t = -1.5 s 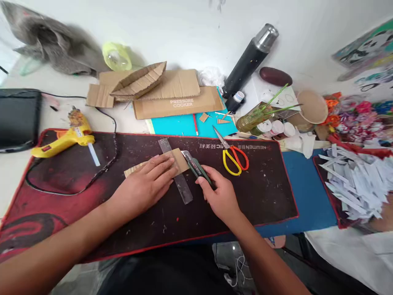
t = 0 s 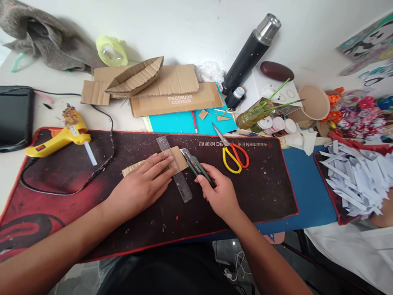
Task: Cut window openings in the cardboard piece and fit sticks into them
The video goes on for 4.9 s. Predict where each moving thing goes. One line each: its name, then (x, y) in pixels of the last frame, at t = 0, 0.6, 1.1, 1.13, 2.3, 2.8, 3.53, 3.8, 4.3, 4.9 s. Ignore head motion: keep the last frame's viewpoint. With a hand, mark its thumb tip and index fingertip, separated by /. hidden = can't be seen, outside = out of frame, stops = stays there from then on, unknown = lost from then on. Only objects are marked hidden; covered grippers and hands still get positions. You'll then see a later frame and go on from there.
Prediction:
clear plastic ruler: (174, 169) (174, 169) (171, 164) (171, 164) (171, 161) stops

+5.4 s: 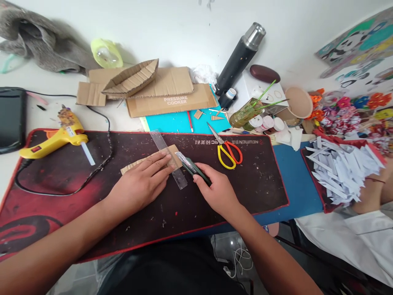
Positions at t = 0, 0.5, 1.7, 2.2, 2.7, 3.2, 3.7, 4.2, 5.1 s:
dark green utility knife: (194, 169) (190, 169) (187, 166) stops
right hand: (196, 175)/(191, 165) (193, 176)/(187, 164) (190, 174)/(191, 161) (195, 177)/(186, 158) (196, 176)/(187, 159) (198, 181)/(187, 160) (198, 180)/(189, 161) (199, 180)/(189, 161) (191, 174)/(191, 163)

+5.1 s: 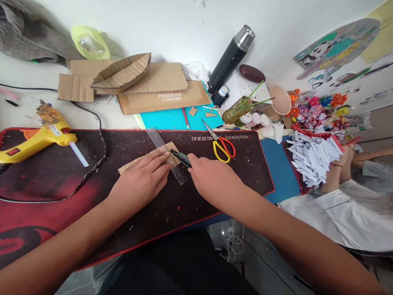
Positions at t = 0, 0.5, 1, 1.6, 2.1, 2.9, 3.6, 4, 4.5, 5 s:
dark green utility knife: (186, 161) (185, 161) (185, 165) (190, 165) (186, 162) (185, 163) (186, 165) (185, 165) (193, 166) (187, 162)
right hand: (191, 169)/(190, 159) (195, 170)/(187, 155) (196, 177)/(186, 159) (195, 173)/(194, 162) (192, 172)/(191, 160) (195, 173)/(185, 156) (200, 177)/(189, 159) (196, 174)/(188, 158) (198, 175)/(197, 165) (193, 171)/(192, 162)

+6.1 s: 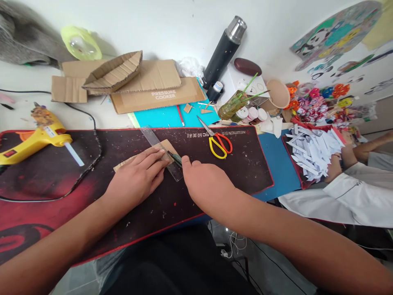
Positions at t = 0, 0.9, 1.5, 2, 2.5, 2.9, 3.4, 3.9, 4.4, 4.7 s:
right hand: (193, 174)/(184, 157) (197, 174)/(186, 157) (197, 176)/(186, 158) (192, 177)/(183, 158) (193, 166)/(191, 160) (186, 166)/(187, 160) (186, 165)/(187, 157) (186, 164)/(185, 154) (190, 168)/(181, 153) (191, 172)/(183, 156)

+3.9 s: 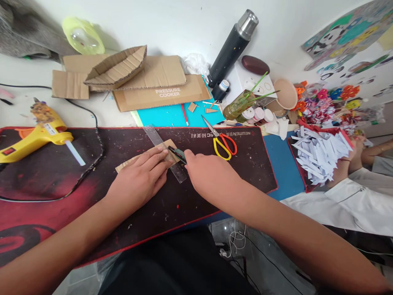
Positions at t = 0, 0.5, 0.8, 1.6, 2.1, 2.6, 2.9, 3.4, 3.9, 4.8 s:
dark green utility knife: (184, 157) (182, 160) (184, 162) (186, 164) (188, 163) (185, 159) (185, 159) (184, 161) (186, 165) (184, 157)
right hand: (190, 165)/(189, 155) (194, 170)/(185, 154) (196, 174)/(187, 157) (199, 175)/(188, 156) (195, 170)/(194, 163) (190, 166)/(190, 161) (191, 166)/(191, 161) (197, 171)/(185, 153) (200, 178)/(189, 159) (190, 164)/(191, 159)

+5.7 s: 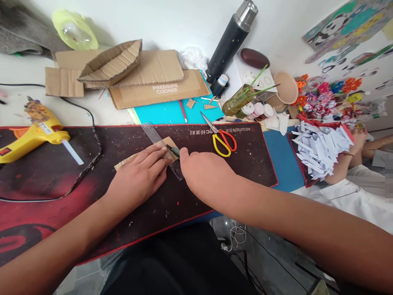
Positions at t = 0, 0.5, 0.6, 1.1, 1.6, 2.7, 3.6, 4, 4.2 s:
dark green utility knife: (181, 156) (182, 156) (182, 157) (186, 162) (192, 158) (177, 135) (194, 134) stops
clear plastic ruler: (163, 152) (164, 151) (163, 151) (164, 152) (164, 152) (161, 169) (166, 172) (161, 172) (170, 169)
rectangular cardboard piece with window cutout: (147, 159) (148, 159) (147, 159) (148, 160) (148, 159) (161, 167) (160, 173) (160, 170) (169, 166)
left hand: (166, 169)/(172, 159) (166, 169)/(172, 159) (166, 169)/(172, 159) (166, 168)/(172, 158) (166, 168)/(172, 160) (161, 181)/(156, 168) (141, 174)/(160, 166) (154, 171)/(165, 167) (162, 170)/(169, 166)
right hand: (194, 165)/(183, 148) (196, 166)/(184, 149) (196, 167)/(183, 150) (200, 174)/(187, 154) (196, 166)/(191, 158) (176, 144)/(179, 131) (189, 143)/(190, 136) stops

